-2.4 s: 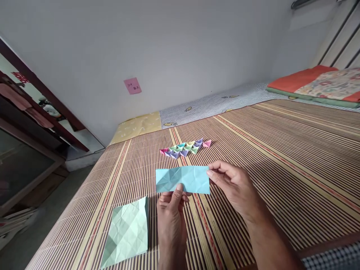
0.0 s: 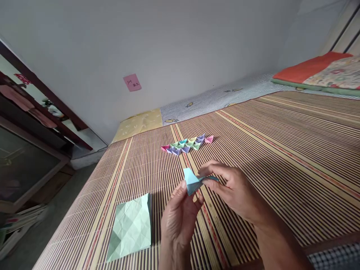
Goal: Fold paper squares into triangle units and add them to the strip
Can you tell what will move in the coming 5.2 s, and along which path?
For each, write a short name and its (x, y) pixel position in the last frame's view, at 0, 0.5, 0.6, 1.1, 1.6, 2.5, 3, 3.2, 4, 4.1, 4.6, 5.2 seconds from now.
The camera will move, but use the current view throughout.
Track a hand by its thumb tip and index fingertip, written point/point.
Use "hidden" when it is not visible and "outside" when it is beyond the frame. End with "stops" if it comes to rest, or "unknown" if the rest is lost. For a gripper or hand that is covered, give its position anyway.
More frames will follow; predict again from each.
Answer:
light blue origami paper: (193, 181) (190, 180) (186, 178) (193, 182) (195, 182) (200, 191) (196, 187) (199, 189) (203, 193) (203, 193) (203, 189) (194, 194)
left hand: (186, 182)/(187, 181) (191, 183)/(175, 171) (186, 182)/(171, 172) (201, 185)/(199, 186) (203, 184)/(202, 187) (187, 181)/(190, 188) (193, 184)/(190, 181) (196, 185)/(194, 180) (197, 185)/(197, 184) (198, 185)/(197, 184) (186, 179)/(193, 174) (195, 189)/(191, 179)
right hand: (205, 178)/(200, 183) (208, 169)/(201, 158) (199, 183)/(195, 179) (203, 175)/(204, 167) (206, 171)/(205, 166) (204, 187)/(209, 195) (202, 182)/(204, 190) (199, 187)/(202, 191) (200, 187)/(204, 190) (201, 186)/(206, 191) (206, 180)/(210, 189) (201, 181)/(193, 186)

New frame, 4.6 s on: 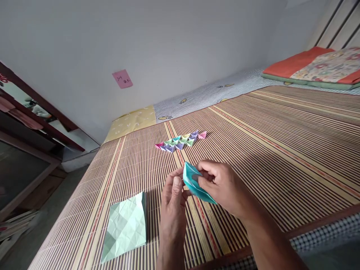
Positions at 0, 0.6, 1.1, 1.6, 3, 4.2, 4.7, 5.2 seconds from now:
light blue origami paper: (195, 184) (187, 190) (186, 183) (186, 180) (193, 190) (197, 191) (187, 189) (187, 194)
left hand: (177, 176)/(185, 170) (187, 185)/(184, 176) (182, 182)/(182, 178) (174, 179)/(166, 165) (204, 190)/(198, 199) (187, 182)/(195, 183) (175, 176)/(186, 181) (180, 178)/(186, 184)
right hand: (197, 176)/(201, 184) (193, 177)/(185, 183) (197, 172)/(186, 172) (191, 171)/(196, 181) (188, 175)/(194, 185) (197, 161)/(188, 169) (195, 185)/(188, 185) (192, 187)/(190, 190)

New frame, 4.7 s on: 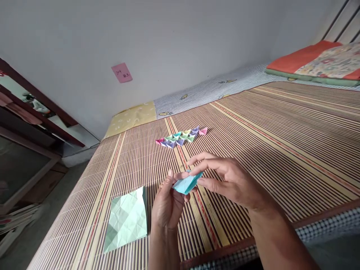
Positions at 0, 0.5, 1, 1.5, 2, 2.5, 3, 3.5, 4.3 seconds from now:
light blue origami paper: (188, 184) (188, 188) (191, 184) (190, 184) (191, 186) (193, 187) (194, 189) stops
left hand: (176, 171)/(187, 176) (181, 173)/(187, 179) (190, 179)/(188, 180) (189, 177)/(188, 186) (188, 177)/(190, 182) (191, 175)/(188, 185) (195, 176)/(193, 180) (188, 173)/(190, 184) (195, 174)/(196, 184)
right hand: (196, 179)/(189, 179) (193, 181)/(191, 184) (197, 171)/(200, 179) (195, 172)/(199, 180) (195, 176)/(202, 184) (195, 174)/(207, 183) (197, 177)/(208, 186) (199, 180)/(202, 181) (193, 180)/(208, 187)

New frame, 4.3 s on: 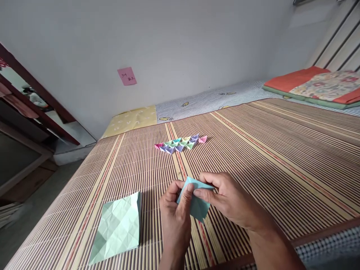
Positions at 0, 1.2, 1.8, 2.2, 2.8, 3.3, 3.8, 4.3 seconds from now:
light blue origami paper: (196, 199) (204, 207) (208, 201) (212, 203) (185, 174) (198, 179) (195, 181) (193, 183)
left hand: (195, 183)/(195, 193) (198, 188)/(197, 195) (203, 191)/(197, 199) (205, 196)/(198, 207) (185, 182)/(184, 184) (202, 187)/(200, 186) (195, 185)/(190, 186) (195, 187)/(195, 197)
right hand: (193, 189)/(207, 198) (196, 196)/(213, 203) (203, 191)/(215, 197) (206, 181)/(211, 190) (193, 181)/(200, 191) (196, 181)/(200, 185) (195, 183)/(199, 189) (196, 180)/(197, 189)

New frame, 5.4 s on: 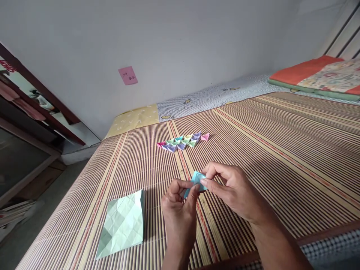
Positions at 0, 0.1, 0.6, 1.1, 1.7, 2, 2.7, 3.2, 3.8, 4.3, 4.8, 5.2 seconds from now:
light blue origami paper: (197, 182) (197, 182) (199, 183) (198, 189) (202, 191) (204, 186) (202, 193) (202, 198) (202, 197) (205, 193) stops
left hand: (200, 184)/(196, 190) (200, 184)/(197, 188) (196, 186)/(192, 175) (192, 182)/(192, 183) (197, 185)/(200, 187) (204, 190)/(203, 187) (196, 184)/(202, 183) (197, 186)/(200, 194) (199, 185)/(202, 195) (204, 186)/(208, 187) (208, 188)/(207, 188) (202, 186)/(201, 185)
right hand: (202, 178)/(210, 187) (202, 179)/(210, 188) (206, 181)/(213, 189) (205, 186)/(213, 194) (207, 187)/(214, 196) (208, 185)/(214, 194) (208, 186)/(215, 195) (207, 191)/(215, 199) (208, 190)/(217, 199) (209, 186)/(217, 196) (210, 187)/(216, 196) (206, 186)/(211, 194)

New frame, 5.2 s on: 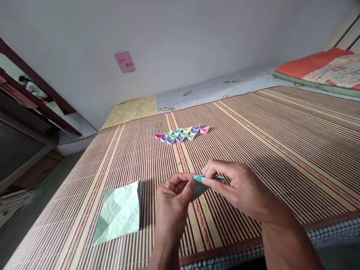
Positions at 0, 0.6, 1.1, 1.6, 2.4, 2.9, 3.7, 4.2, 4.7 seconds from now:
light blue origami paper: (200, 185) (201, 188) (202, 188) (201, 188) (193, 176) (186, 172) (184, 175) (188, 171) (181, 172)
left hand: (199, 178)/(199, 177) (199, 177)/(201, 177) (202, 179)/(199, 176) (202, 178)/(199, 179) (188, 172)/(184, 175) (180, 171)/(177, 173) (175, 175)/(173, 174) (174, 167)/(183, 165) (176, 169)/(175, 164)
right hand: (203, 179)/(208, 186) (206, 178)/(209, 187) (206, 177)/(208, 187) (205, 178)/(209, 186) (202, 170)/(201, 166) (186, 186)/(188, 193) (186, 176)/(176, 174) (197, 170)/(183, 167) (194, 172)/(185, 166)

